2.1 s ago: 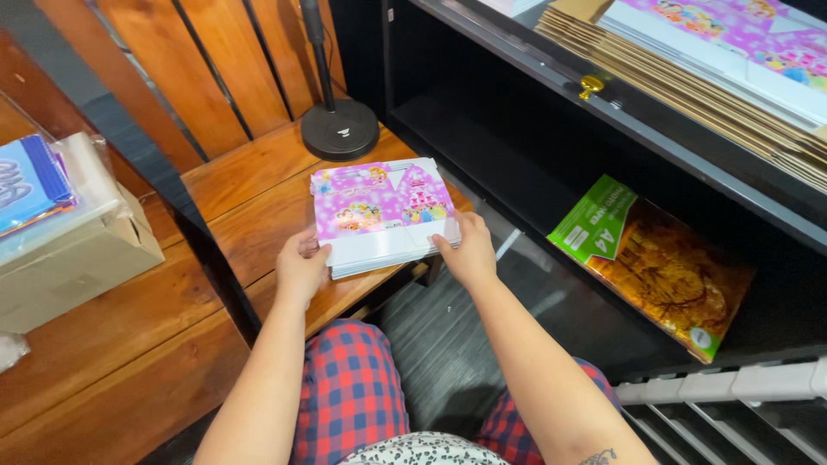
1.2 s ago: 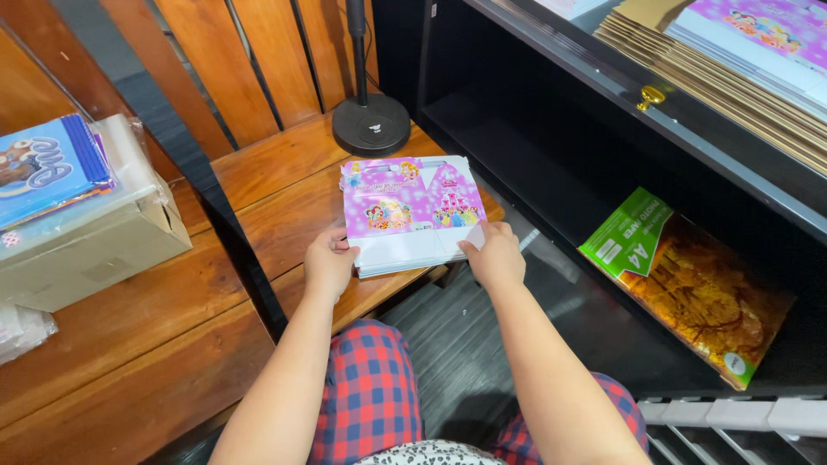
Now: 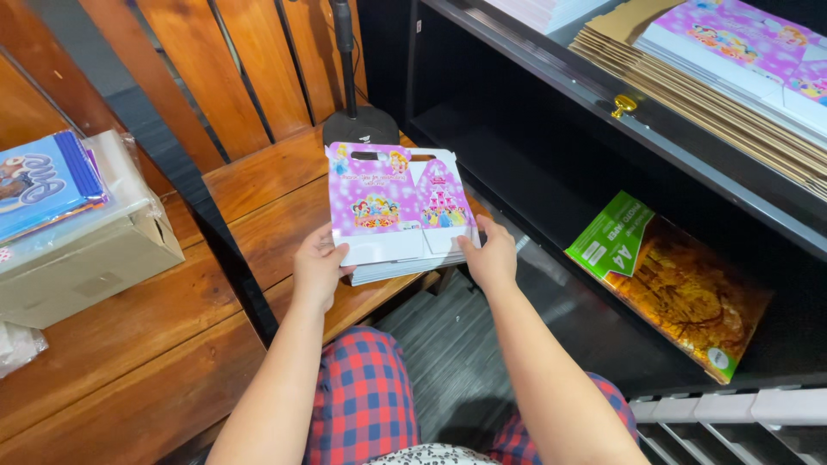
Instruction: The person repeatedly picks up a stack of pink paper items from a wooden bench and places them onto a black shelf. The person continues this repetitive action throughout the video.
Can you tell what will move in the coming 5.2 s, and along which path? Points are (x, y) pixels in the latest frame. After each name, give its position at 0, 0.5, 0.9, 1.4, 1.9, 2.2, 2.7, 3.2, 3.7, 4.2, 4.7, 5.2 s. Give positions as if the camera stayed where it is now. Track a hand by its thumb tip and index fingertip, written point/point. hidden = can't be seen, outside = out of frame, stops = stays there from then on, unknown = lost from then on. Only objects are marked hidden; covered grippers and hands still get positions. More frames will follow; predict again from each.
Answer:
pink princess flat gift box: (401, 203) (393, 193) (412, 179) (547, 118) (746, 47) (819, 12) (792, 41) (764, 51) (791, 20) (759, 51) stops
left hand: (346, 246)/(333, 225) (331, 241)/(320, 217) (333, 226)/(322, 200) (426, 191)/(416, 141) (630, 98)/(611, 32) (699, 29)/outside outside/(688, 7) (676, 25)/(656, 14) (679, 10)/outside (663, 27)/(646, 7) (686, 26)/(677, 19) (711, 69)/(682, 19)
right hand: (460, 237)/(480, 217) (468, 224)/(469, 210) (500, 214)/(501, 194) (675, 172)/(676, 144) outside outside outside outside outside outside outside outside

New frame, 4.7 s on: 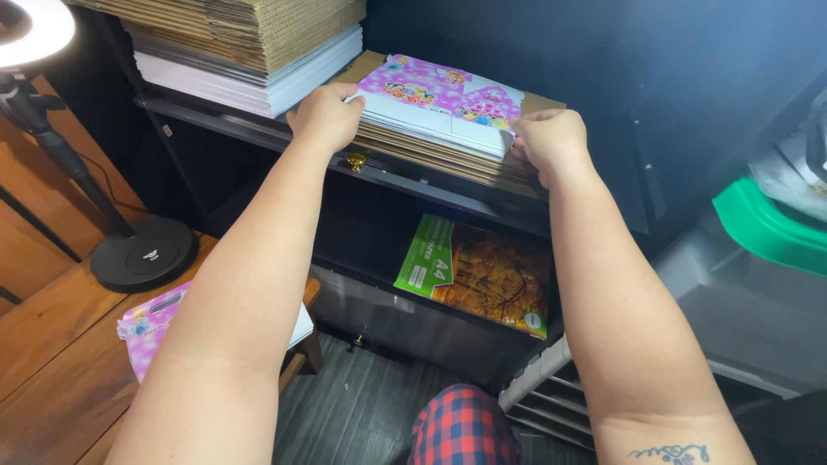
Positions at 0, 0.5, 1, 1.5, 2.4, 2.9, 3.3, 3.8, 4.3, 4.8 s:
pink princess flat gift box: (437, 101) (434, 101) (435, 101) (436, 102) (417, 100) stops
pink princess flat gift box: (152, 323) (152, 323) (152, 323) (152, 323) (152, 323) (152, 323) (130, 352) (116, 354) (109, 359) (82, 361)
left hand: (361, 96)/(359, 89) (387, 124)/(360, 90) (384, 122)/(361, 93) (380, 121)/(358, 95) (150, 341)/(140, 330) (150, 387)/(127, 377) (168, 390)/(145, 374) (165, 383)/(143, 369) (155, 359)/(131, 347) (149, 362)/(123, 345)
right hand: (515, 118)/(515, 120) (484, 141)/(515, 121) (477, 160)/(509, 128) (479, 159)/(507, 132) (321, 249)/(321, 240) (282, 326)/(301, 293) (277, 330)/(299, 294) (276, 334)/(296, 297) stops

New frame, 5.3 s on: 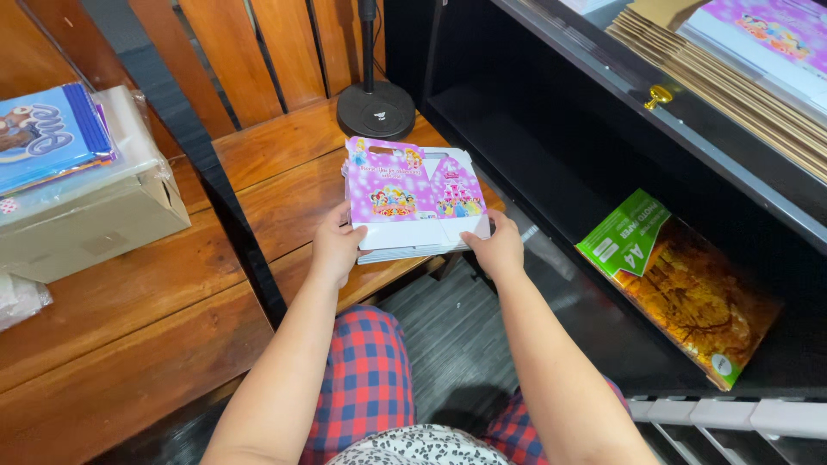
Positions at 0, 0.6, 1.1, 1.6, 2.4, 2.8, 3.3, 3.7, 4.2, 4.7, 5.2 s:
pink princess flat gift box: (416, 195) (401, 190) (431, 162) (639, 75) outside outside (824, 46) (805, 56) (800, 56) (789, 54) (774, 46)
left hand: (367, 228)/(352, 202) (337, 228)/(320, 199) (349, 202)/(334, 167) (504, 121)/(495, 57) (805, 41)/outside (765, 29)/outside (740, 42)/outside (738, 47)/outside (740, 48)/(725, 8) (737, 47)/(718, 16) (660, 72)/(669, 41)
right hand: (464, 234)/(489, 215) (473, 220)/(476, 209) (523, 200)/(528, 186) (789, 180)/(801, 159) outside outside outside outside outside outside outside

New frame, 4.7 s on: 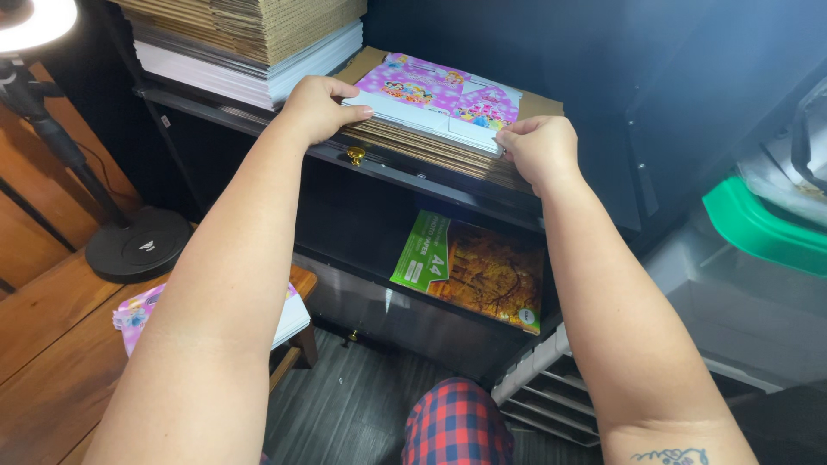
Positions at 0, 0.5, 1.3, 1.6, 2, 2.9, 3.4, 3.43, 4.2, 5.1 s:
pink princess flat gift box: (138, 314) (138, 314) (138, 314) (138, 314) (169, 336) (169, 327) (173, 327) (174, 326) (152, 319) (239, 212)
left hand: (372, 113)/(357, 93) (318, 147)/(313, 124) (130, 390)/(119, 381) (163, 382)/(137, 372) (155, 388)/(125, 372) (151, 370)/(140, 363) (152, 374)/(136, 366) (150, 375)/(136, 365) (111, 385)/(94, 369) (147, 293)/(119, 243)
right hand: (500, 134)/(500, 138) (441, 126)/(439, 120) (272, 326)/(276, 303) (262, 332)/(270, 314) (259, 340)/(270, 317) (258, 340)/(269, 318) (256, 338)/(269, 316) (260, 335)/(271, 315) (275, 308)/(275, 294) (384, 234)/(383, 201)

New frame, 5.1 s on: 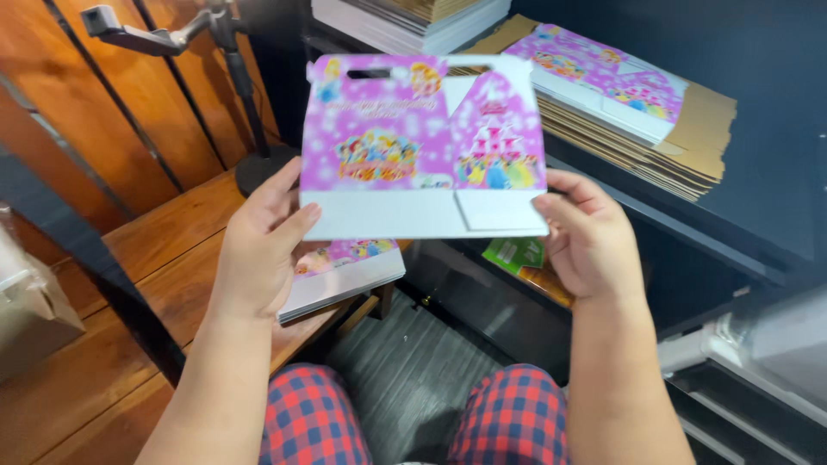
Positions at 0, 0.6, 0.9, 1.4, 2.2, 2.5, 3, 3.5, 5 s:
pink princess flat gift box: (423, 147) (598, 46) (607, 35) (592, 60) (585, 78) (581, 79) (562, 75) stops
pink princess flat gift box: (341, 265) (341, 265) (341, 265) (341, 265) (341, 265) (341, 265) (341, 265) (341, 265) (299, 253)
left hand: (319, 207)/(300, 162) (518, 46)/(494, 3) (528, 34)/outside (524, 65)/(508, 29) (521, 79)/(504, 52) (519, 80)/(501, 55) (468, 107)/(454, 85) (277, 259)/(269, 249) (267, 301)/(255, 282)
right hand: (529, 195)/(533, 164) (694, 126)/(695, 108) (696, 102)/(701, 93) (677, 100)/(679, 97) (668, 113)/(671, 117) (661, 121)/(670, 123) (680, 88)/(692, 71) (485, 189)/(485, 178) (365, 274)/(391, 240)

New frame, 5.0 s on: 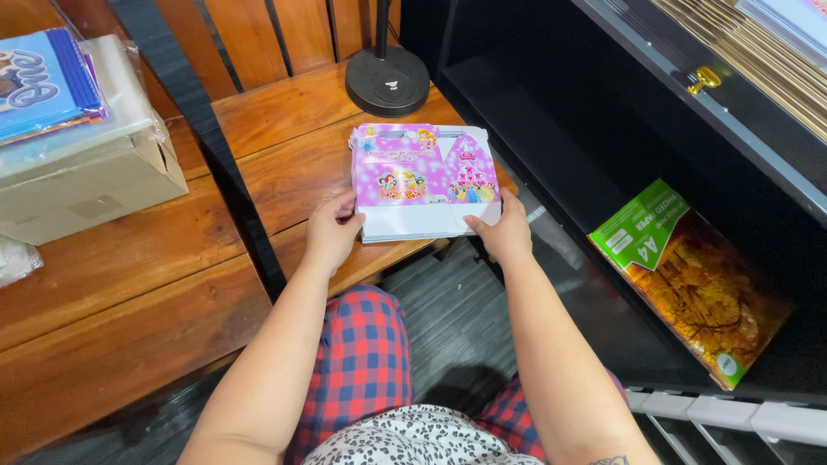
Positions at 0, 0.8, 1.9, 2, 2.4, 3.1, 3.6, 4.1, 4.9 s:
pink princess flat gift box: (424, 181) (426, 176) (414, 179) (414, 176) (427, 141) outside outside outside outside
left hand: (363, 216)/(355, 194) (364, 216)/(355, 193) (346, 213)/(335, 186) (345, 212)/(334, 184) (333, 197)/(321, 161) (606, 127)/(607, 41) outside outside outside
right hand: (468, 219)/(504, 190) (468, 220)/(504, 186) (476, 210)/(485, 190) (478, 208)/(487, 188) (517, 191)/(527, 160) outside outside outside outside

